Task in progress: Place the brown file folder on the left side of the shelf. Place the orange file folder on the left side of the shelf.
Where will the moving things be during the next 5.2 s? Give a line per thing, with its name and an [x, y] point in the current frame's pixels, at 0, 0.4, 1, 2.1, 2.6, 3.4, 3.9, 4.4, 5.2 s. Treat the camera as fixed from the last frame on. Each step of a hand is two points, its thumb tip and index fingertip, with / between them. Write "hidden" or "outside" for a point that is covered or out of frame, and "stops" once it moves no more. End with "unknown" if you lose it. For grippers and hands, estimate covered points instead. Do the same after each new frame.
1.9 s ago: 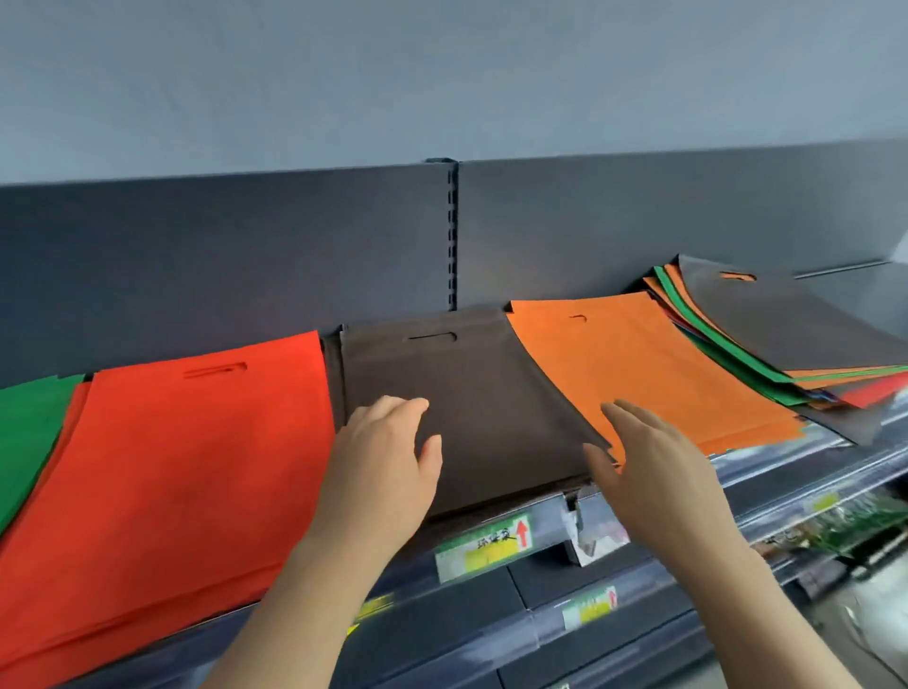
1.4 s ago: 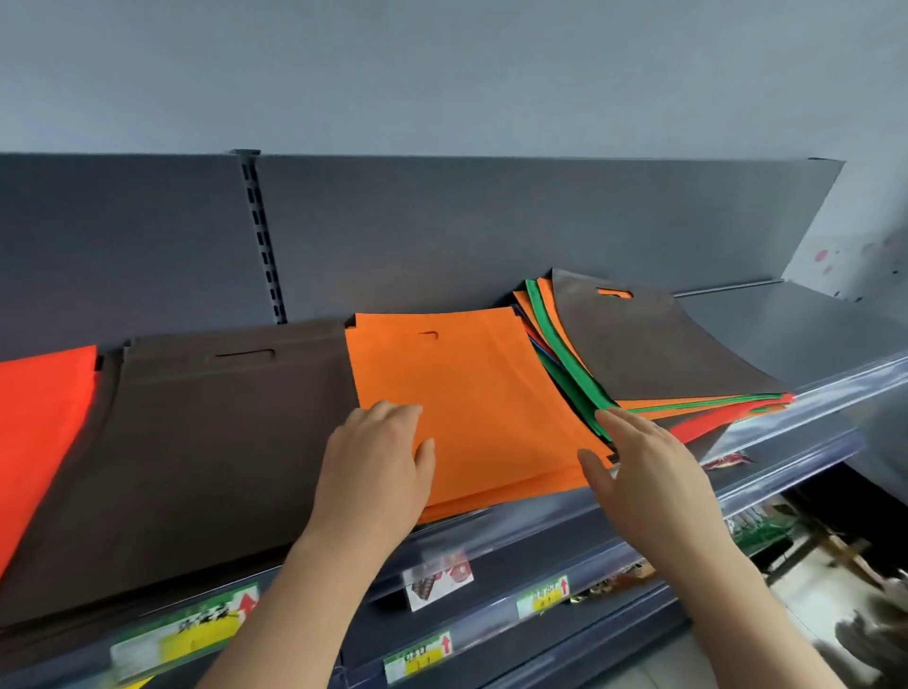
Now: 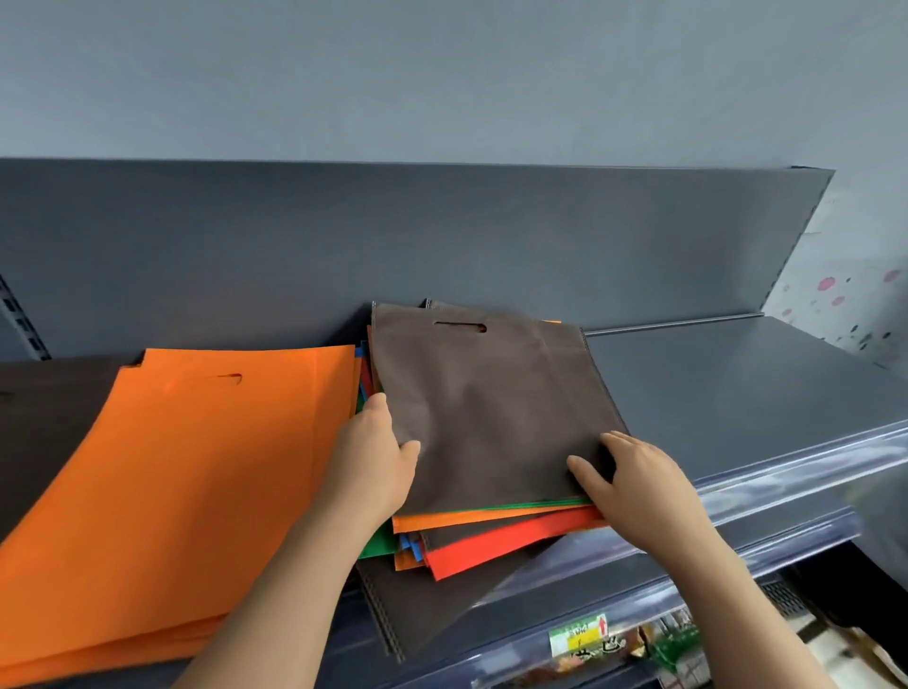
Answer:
brown bag-style folders: [490, 412] [482, 410] [428, 391] [156, 441] [60, 477] outside stops
orange bag-style folders: hidden hidden [561, 388] [561, 388] [561, 388] [561, 388] [489, 409] [467, 409] [442, 368]
left hand: [410, 434]/[388, 393] [416, 443]/[380, 382] [351, 431]/[338, 412] outside outside [185, 465]/[200, 452] [393, 443]/[367, 453] [374, 446]/[360, 434] [301, 401]/[309, 404]
right hand: [571, 455]/[601, 475] [573, 453]/[587, 467] [514, 452]/[544, 438] [113, 492]/[133, 424] outside/[4, 506] [415, 503]/[446, 474] [541, 467]/[550, 501] [562, 464]/[582, 495] [519, 446]/[553, 427]

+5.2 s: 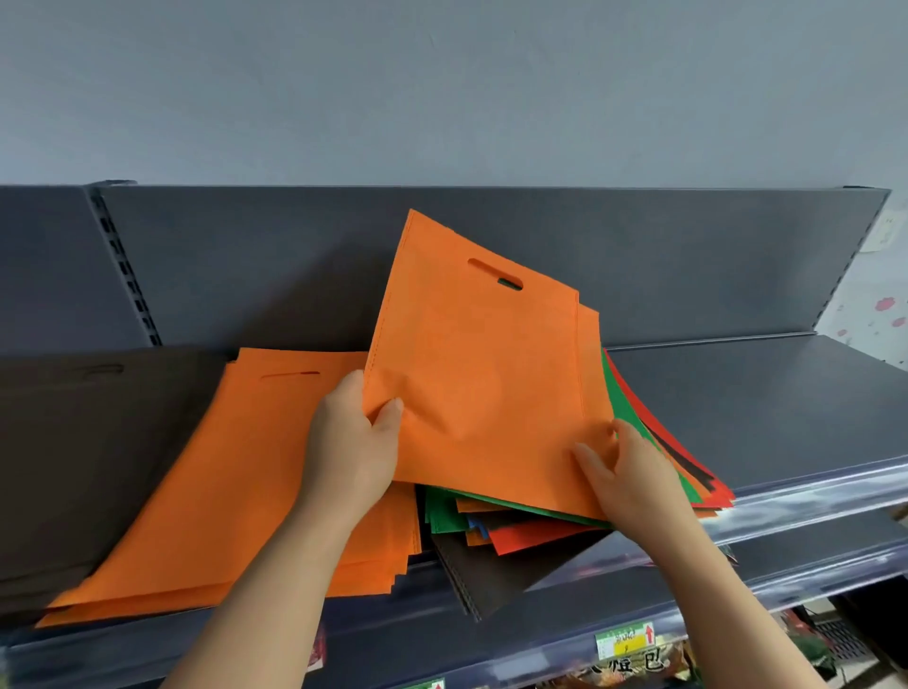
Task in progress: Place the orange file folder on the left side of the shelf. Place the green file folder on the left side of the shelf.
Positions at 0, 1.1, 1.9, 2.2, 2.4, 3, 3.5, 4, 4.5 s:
orange bag-style folders: [490, 376] [335, 440] [334, 443] [301, 441] [303, 443] [266, 454] stops
green bag-style folders: [525, 507] [322, 547] [474, 412] [482, 411] [482, 409] [458, 414] [532, 413] [545, 412] [537, 414]
left hand: [391, 390]/[398, 393] [204, 462]/[190, 447] [194, 483]/[190, 462] [163, 489]/[157, 472] [186, 482]/[167, 463] [179, 478]/[155, 430] [293, 480]/[284, 484] [490, 436]/[454, 407] [463, 444]/[441, 418]
right hand: [576, 443]/[607, 428] [415, 433]/[417, 444] [457, 455]/[462, 449] [476, 449]/[480, 472] [460, 455]/[462, 468] [437, 465]/[438, 486] [554, 458]/[555, 474] [607, 453]/[613, 472] [615, 454]/[622, 452]

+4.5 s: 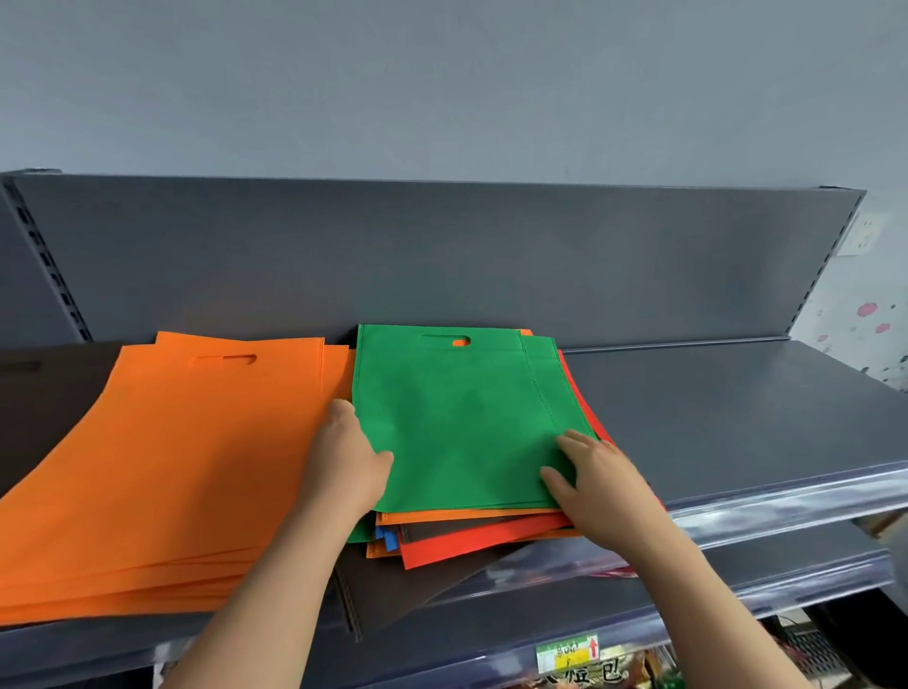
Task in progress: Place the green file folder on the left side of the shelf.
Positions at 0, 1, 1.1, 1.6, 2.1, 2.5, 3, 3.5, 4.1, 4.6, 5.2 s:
green bag-style folders: [465, 419] [469, 423] [473, 414] [374, 399] [34, 474] outside outside outside outside outside outside
left hand: [386, 449]/[363, 421] [408, 457]/[397, 426] [403, 441]/[391, 401] [264, 442]/[242, 386] outside outside outside outside outside outside outside
right hand: [544, 462]/[555, 460] [560, 465]/[582, 485] [557, 463]/[581, 480] [463, 440]/[478, 389] [77, 503]/[90, 415] outside outside outside outside outside outside

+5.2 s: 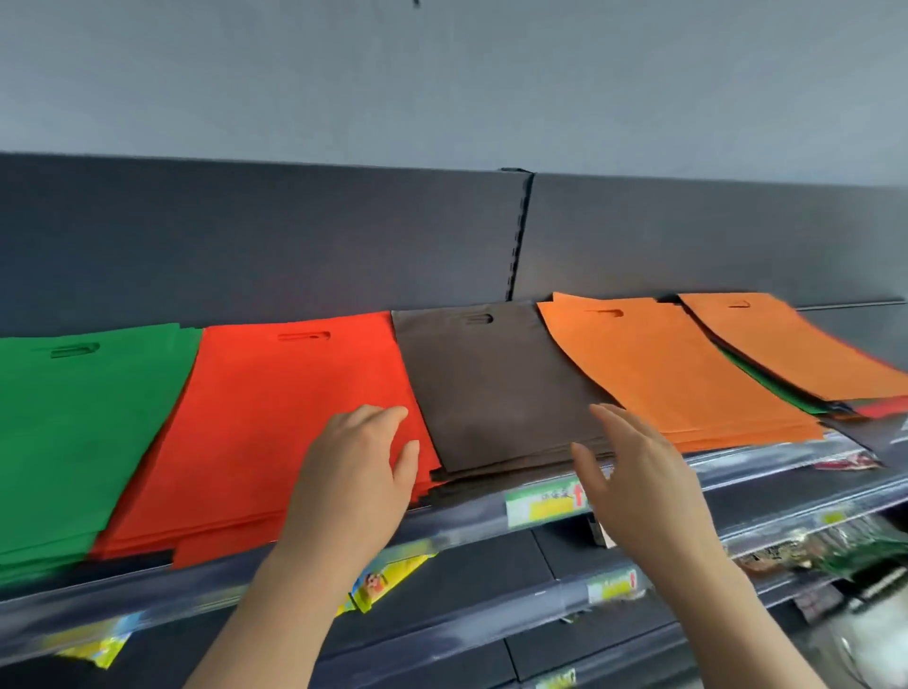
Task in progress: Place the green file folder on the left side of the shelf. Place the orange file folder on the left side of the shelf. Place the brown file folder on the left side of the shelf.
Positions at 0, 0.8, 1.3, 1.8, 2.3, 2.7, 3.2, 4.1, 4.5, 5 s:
orange bag-style folders: [787, 345] [787, 345] [787, 345] [754, 360] [772, 358] [781, 329] [722, 326] [672, 362] stops
left hand: [411, 443]/[405, 413] [700, 358]/[684, 333] [797, 361]/[772, 354] [794, 362]/[767, 323] [801, 368]/[767, 342] [819, 336]/[819, 320] [743, 336]/[737, 322] [675, 371]/[638, 340] [808, 366]/[798, 365] [803, 364]/[769, 321]
right hand: [576, 440]/[592, 399] [794, 393]/[801, 371] [882, 377]/[885, 380] [899, 381]/[901, 394] [906, 382]/outside outside [843, 360]/[831, 331] [799, 384]/[796, 373] [900, 379]/outside [905, 379]/outside

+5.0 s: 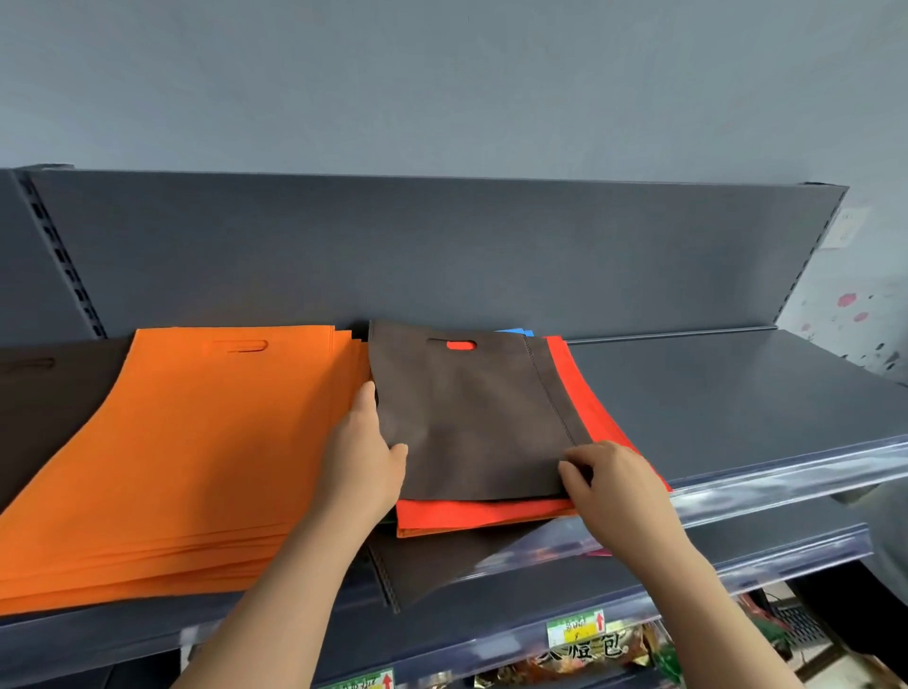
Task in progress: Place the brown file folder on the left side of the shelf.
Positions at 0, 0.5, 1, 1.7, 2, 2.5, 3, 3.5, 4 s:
brown bag-style folders: [475, 416] [471, 406] [404, 414] [62, 424] outside outside stops
left hand: [399, 440]/[368, 375] [384, 432]/[378, 418] [311, 424]/[312, 406] outside outside outside outside [68, 435]/[99, 393] [395, 458]/[388, 444]
right hand: [568, 461]/[577, 484] [567, 453]/[580, 465] [515, 437]/[509, 396] [179, 443]/[159, 406] [23, 482]/[17, 436] [95, 494]/[111, 479] [133, 486]/[143, 468] [271, 468]/[295, 432] [532, 465]/[551, 484]

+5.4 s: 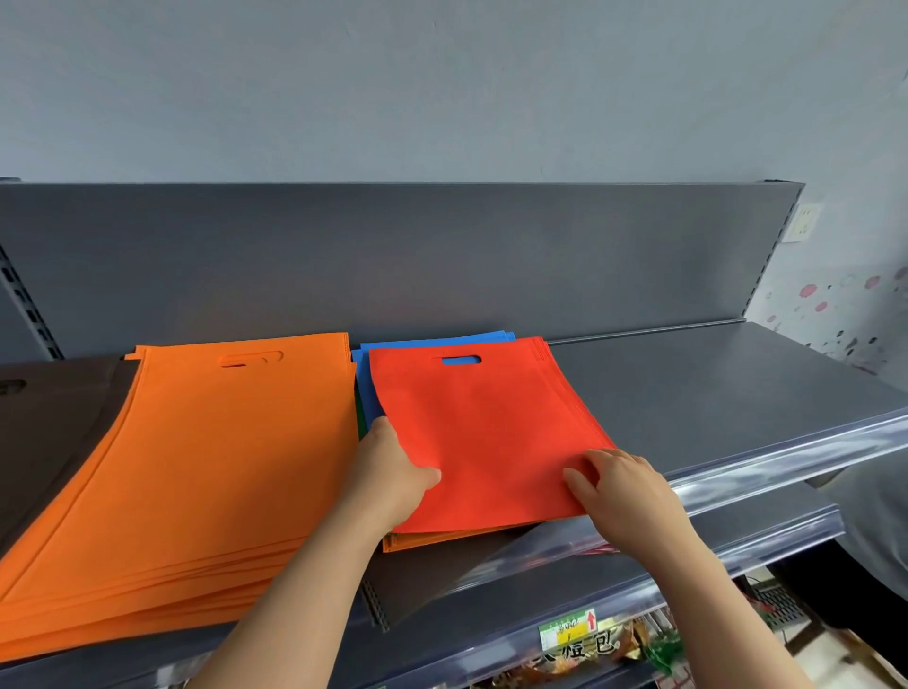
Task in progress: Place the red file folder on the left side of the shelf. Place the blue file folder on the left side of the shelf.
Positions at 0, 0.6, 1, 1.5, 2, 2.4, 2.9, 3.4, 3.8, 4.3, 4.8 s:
red bag-style folders: [485, 433] [410, 403] [371, 440] [167, 457] outside outside outside outside outside outside hidden
left hand: [441, 466]/[414, 431] [347, 436]/[315, 366] [276, 469]/[240, 405] outside outside outside outside outside outside outside [162, 510]/[192, 484]
right hand: [569, 462]/[590, 484] [516, 450]/[541, 422] [480, 459]/[488, 416] [265, 478]/[254, 422] outside outside outside outside outside outside/[87, 594] [328, 549]/[365, 534]

